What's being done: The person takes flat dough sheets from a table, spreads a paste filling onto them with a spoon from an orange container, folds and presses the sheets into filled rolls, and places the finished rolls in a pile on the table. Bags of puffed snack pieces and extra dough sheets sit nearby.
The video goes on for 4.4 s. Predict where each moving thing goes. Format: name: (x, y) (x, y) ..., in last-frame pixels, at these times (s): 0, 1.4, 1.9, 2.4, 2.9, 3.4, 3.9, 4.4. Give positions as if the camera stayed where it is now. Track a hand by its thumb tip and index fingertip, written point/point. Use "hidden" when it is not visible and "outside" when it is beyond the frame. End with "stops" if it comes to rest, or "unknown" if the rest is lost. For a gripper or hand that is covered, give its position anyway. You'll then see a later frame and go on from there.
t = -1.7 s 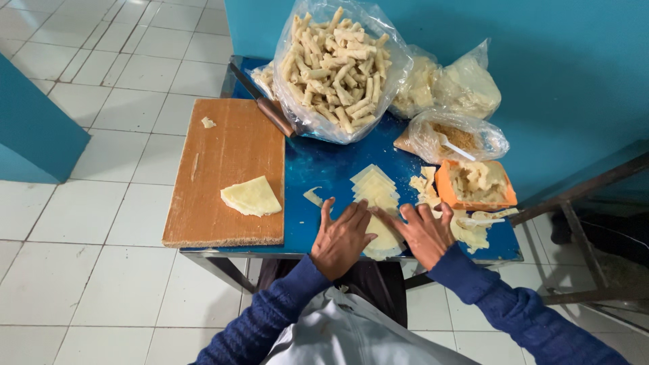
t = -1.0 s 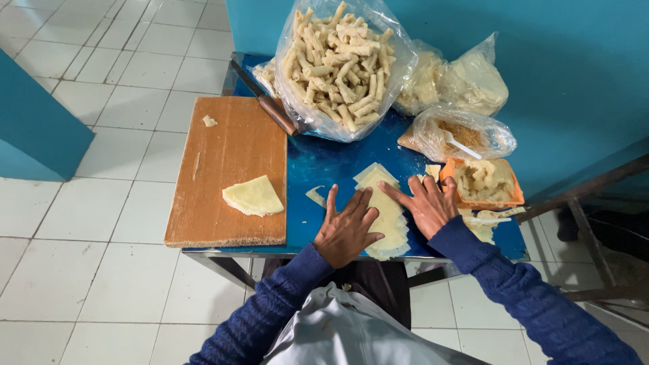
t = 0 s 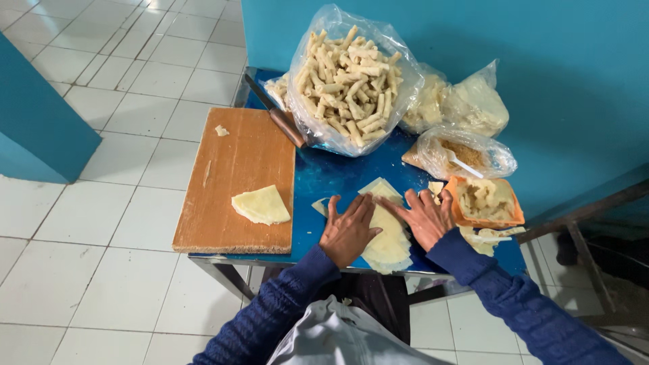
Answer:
white plastic spoon: (464, 165) (464, 165) (464, 165) (464, 165) (459, 164) (464, 164) (471, 161) (413, 234)
left hand: (380, 230)/(374, 199) (372, 227)/(366, 201) (372, 226)/(367, 200) (365, 219)/(370, 196) (367, 259)/(356, 249) (366, 260)/(358, 257) (365, 257)/(363, 256) (364, 258)/(361, 242)
right hand: (413, 210)/(376, 193) (492, 258)/(475, 213) (492, 244)/(486, 203) (476, 245)/(466, 215) (472, 163)/(466, 159) (473, 159)/(470, 160) (483, 164)/(479, 158) (441, 244)/(431, 238)

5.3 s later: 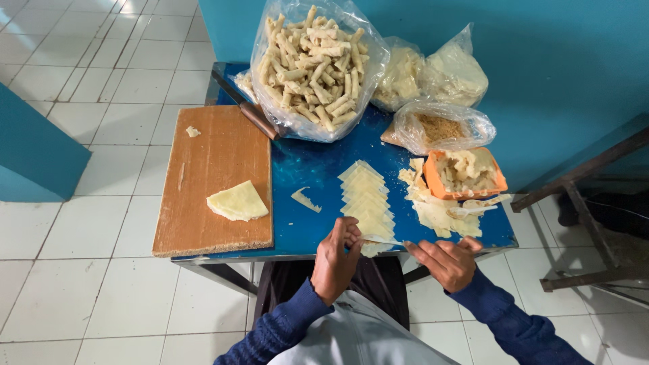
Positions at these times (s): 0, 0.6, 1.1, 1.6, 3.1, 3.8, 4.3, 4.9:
white plastic spoon: (383, 241) (444, 135) (445, 141) stops
thin dough sheet wrapper: (373, 239) (374, 238) (374, 238) (374, 237) (372, 235) (371, 235) (372, 232) (368, 215)
left hand: (361, 241)/(356, 222) (367, 261)/(363, 233) (363, 248)/(362, 235) (359, 249)/(364, 237) (369, 235)/(365, 232) (369, 226)/(367, 227) (366, 247)/(365, 227) (372, 264)/(375, 234)
right hand: (429, 252)/(409, 240) (466, 139)/(464, 138) (406, 270)/(394, 261) (393, 256)/(395, 239) (377, 239)/(378, 234) (377, 235)/(380, 228) (394, 237)/(380, 220) (374, 221)/(366, 197)

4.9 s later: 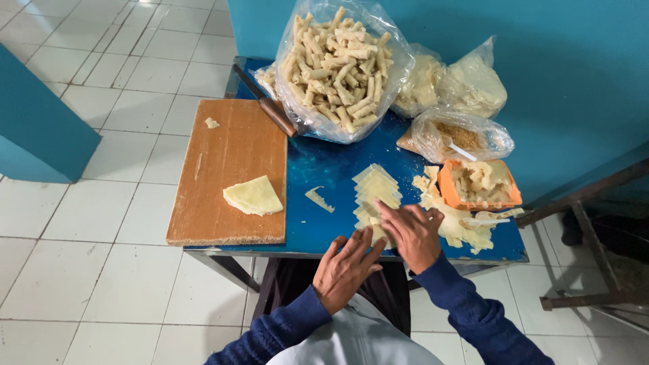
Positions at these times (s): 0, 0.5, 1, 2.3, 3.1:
white plastic spoon: (460, 151) (460, 151) (460, 151) (454, 149) (426, 200)
thin dough sheet wrapper: (376, 219) (408, 207) (392, 195) hidden hidden
left hand: (377, 268)/(382, 238) (383, 265)/(385, 234) (385, 264)/(387, 234) (359, 236)/(351, 228) (361, 237)/(358, 234)
right hand: (381, 225)/(375, 201) (417, 206)/(411, 183) (395, 194)/(388, 178) (464, 145)/(459, 146) (456, 213)/(451, 204)

